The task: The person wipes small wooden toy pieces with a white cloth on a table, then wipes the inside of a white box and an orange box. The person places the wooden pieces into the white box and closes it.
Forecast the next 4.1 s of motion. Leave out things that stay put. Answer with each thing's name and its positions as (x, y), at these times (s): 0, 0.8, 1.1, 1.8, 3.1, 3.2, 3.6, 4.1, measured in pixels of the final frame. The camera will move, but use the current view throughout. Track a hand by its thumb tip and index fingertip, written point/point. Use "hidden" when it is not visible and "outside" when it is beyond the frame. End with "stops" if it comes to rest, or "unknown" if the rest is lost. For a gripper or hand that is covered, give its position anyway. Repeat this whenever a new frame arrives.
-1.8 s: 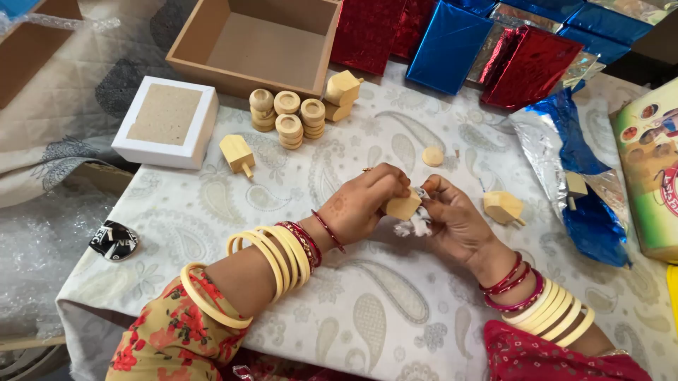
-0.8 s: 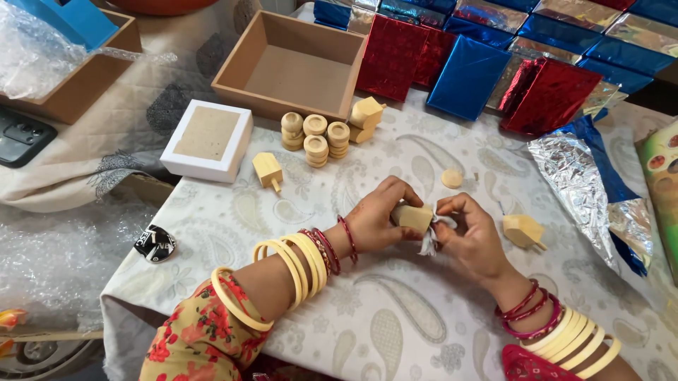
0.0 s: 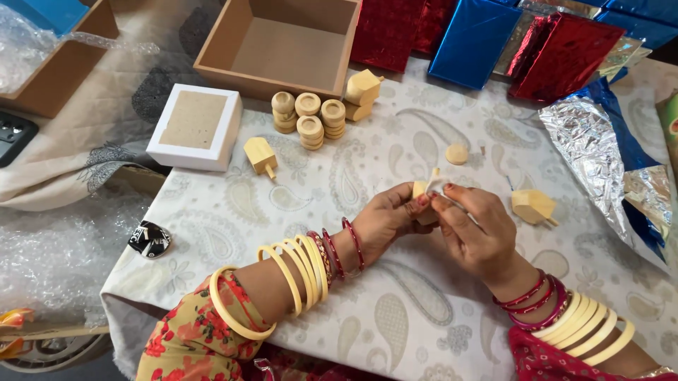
white cloth: (438, 187) (432, 191) (437, 197) (415, 216) (411, 219) (422, 194) (409, 223) (419, 216)
wooden spinning top: (425, 199) (412, 200) (416, 204) (419, 192) (421, 198) (417, 224) (408, 199) (427, 197)
left hand: (422, 196)/(436, 197) (421, 204)/(415, 185) (427, 210)/(417, 192) (410, 182)/(419, 182) (415, 185)/(425, 194) (428, 197)/(428, 203) (419, 194)/(419, 189) (412, 185)/(434, 179)
right hand: (439, 209)/(436, 197) (433, 205)/(432, 190) (438, 205)/(438, 191) (424, 226)/(418, 218) (429, 230)/(417, 227) (438, 212)/(435, 203) (430, 235)/(415, 231) (428, 230)/(422, 227)

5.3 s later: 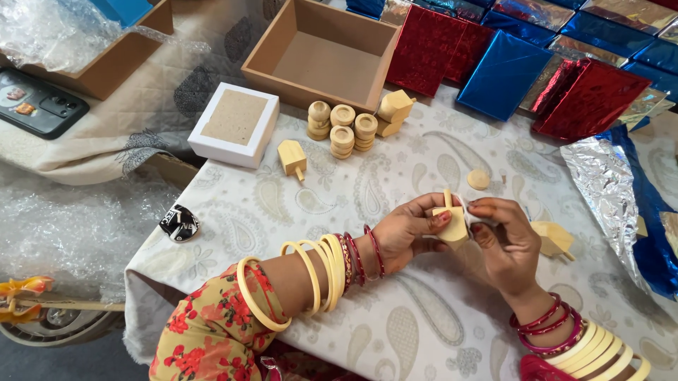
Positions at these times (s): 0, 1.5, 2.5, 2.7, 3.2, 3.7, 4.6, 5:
white cloth: (469, 217) (459, 220) (450, 208) (455, 211) (453, 212) (455, 211) (481, 217) (461, 219)
wooden spinning top: (450, 223) (431, 226) (433, 213) (433, 209) (434, 210) (430, 215) stops
left hand: (446, 213)/(458, 204) (434, 238)/(426, 211) (430, 211)/(440, 209) (429, 223)/(434, 195) (431, 229)/(435, 186) (438, 234)/(435, 195) (437, 231)/(433, 200) (431, 235)/(435, 203)
right hand: (475, 226)/(474, 212) (459, 225)/(457, 212) (453, 223)/(452, 207) (457, 218)/(453, 198) (458, 216)/(452, 197) (456, 224)/(452, 205) (471, 210)/(474, 198) (456, 222)/(454, 209)

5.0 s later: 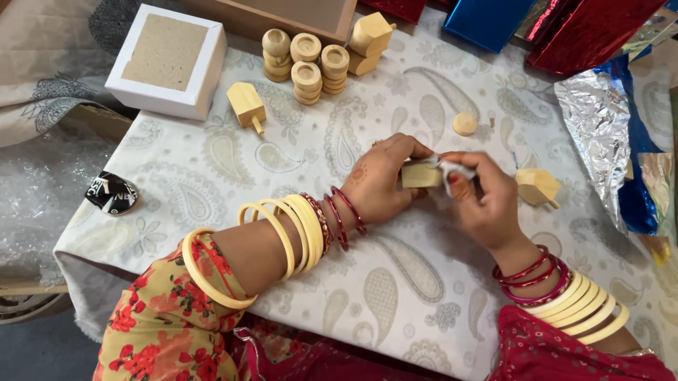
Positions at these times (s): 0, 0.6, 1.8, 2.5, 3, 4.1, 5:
white cloth: (456, 173) (442, 170) (415, 187) (424, 178) (406, 184) (423, 174) (406, 188)
wooden spinning top: (422, 175) (424, 174) (401, 176) (405, 177) hidden (410, 180) (409, 172)
left hand: (421, 193)/(428, 155) (429, 195)/(433, 156) (400, 195)/(408, 162) (412, 195)/(412, 160) (404, 197)/(423, 135) (406, 190)/(422, 156) (401, 201)/(417, 158)
right hand: (450, 177)/(449, 161) (440, 183)/(447, 170) (437, 202)/(423, 194) (440, 198)/(431, 187) (429, 204)/(413, 193) (435, 187)/(432, 173) (418, 210)/(413, 200)

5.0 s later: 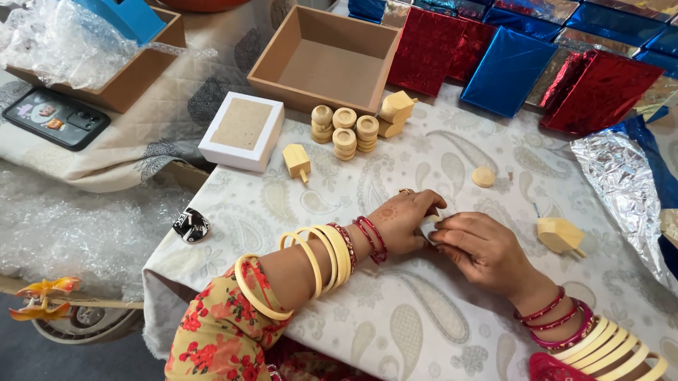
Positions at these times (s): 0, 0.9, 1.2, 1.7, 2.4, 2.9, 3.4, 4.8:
white cloth: (430, 228) (426, 226) (453, 230) (422, 220) (439, 225) (449, 224) (450, 215) (463, 234)
wooden spinning top: (433, 216) (431, 227) (430, 231) (425, 227) (418, 222) (423, 222) (425, 214) (439, 220)
left hand: (427, 242)/(440, 204) (427, 246)/(429, 216) (430, 248)/(431, 216) (419, 236)/(437, 197) (424, 243)/(436, 188) (421, 247)/(431, 209) (429, 235)/(441, 216) (443, 238)/(450, 207)
right hand: (442, 248)/(436, 238) (438, 246)/(428, 227) (460, 237)/(451, 231) (446, 245)/(422, 228) (443, 242)/(428, 211) (452, 233)/(445, 215) (458, 230)/(451, 223) (456, 224)/(459, 211)

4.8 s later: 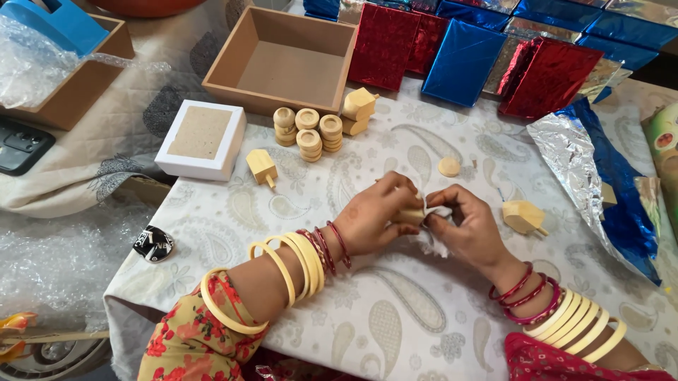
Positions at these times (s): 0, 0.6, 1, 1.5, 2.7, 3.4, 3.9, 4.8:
white cloth: (435, 228) (437, 229) (442, 228) (434, 226) (437, 231) (436, 230) (436, 231) (528, 203)
wooden spinning top: (410, 216) (409, 216) (414, 208) (373, 160) (274, 152) (274, 150) (272, 139) (264, 133)
left hand: (416, 233)/(420, 203) (419, 236)/(419, 202) (419, 219)/(414, 198) (377, 178)/(367, 139) (276, 169)/(270, 130) (269, 173)/(269, 126) (269, 163)/(271, 122) (391, 187)/(380, 165)
right hand: (428, 218)/(430, 205) (430, 222)/(432, 209) (440, 213)/(443, 200) (436, 214)/(433, 204) (433, 222)/(429, 212) (430, 221)/(426, 212) (430, 223)/(425, 212) (525, 209)/(516, 200)

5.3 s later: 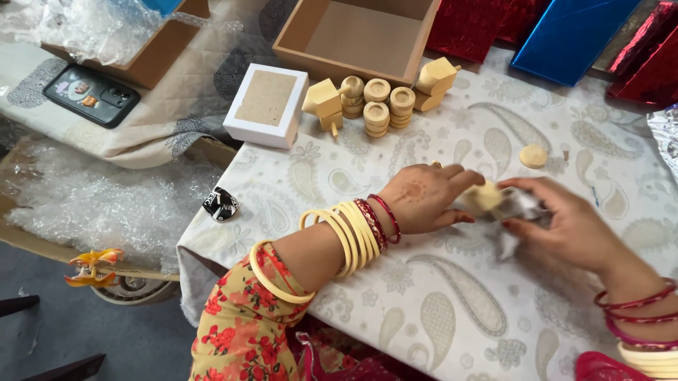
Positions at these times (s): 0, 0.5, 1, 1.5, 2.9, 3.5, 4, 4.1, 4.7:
white cloth: (519, 217) (464, 193) (476, 208) (463, 211) (488, 203) (508, 220) (505, 227) (509, 215) (482, 203)
wooden spinning top: (486, 197) (473, 201) (459, 204) (449, 206) (462, 208) (482, 209) (483, 210) (477, 209) (462, 206)
left hand: (473, 221)/(478, 186) (462, 226)/(460, 182) (474, 230)/(455, 186) (449, 220)/(461, 191) (455, 226)/(457, 191) (462, 216)/(473, 185) (463, 225)/(479, 197) (463, 225)/(474, 195) (453, 218)/(460, 193)
right hand: (502, 226)/(498, 192) (467, 236)/(460, 189) (495, 229)/(476, 204) (485, 229)/(466, 207) (495, 225)/(493, 193) (503, 216)/(504, 202) (498, 219)/(501, 209) (507, 208)/(511, 199) (499, 219)/(485, 203)

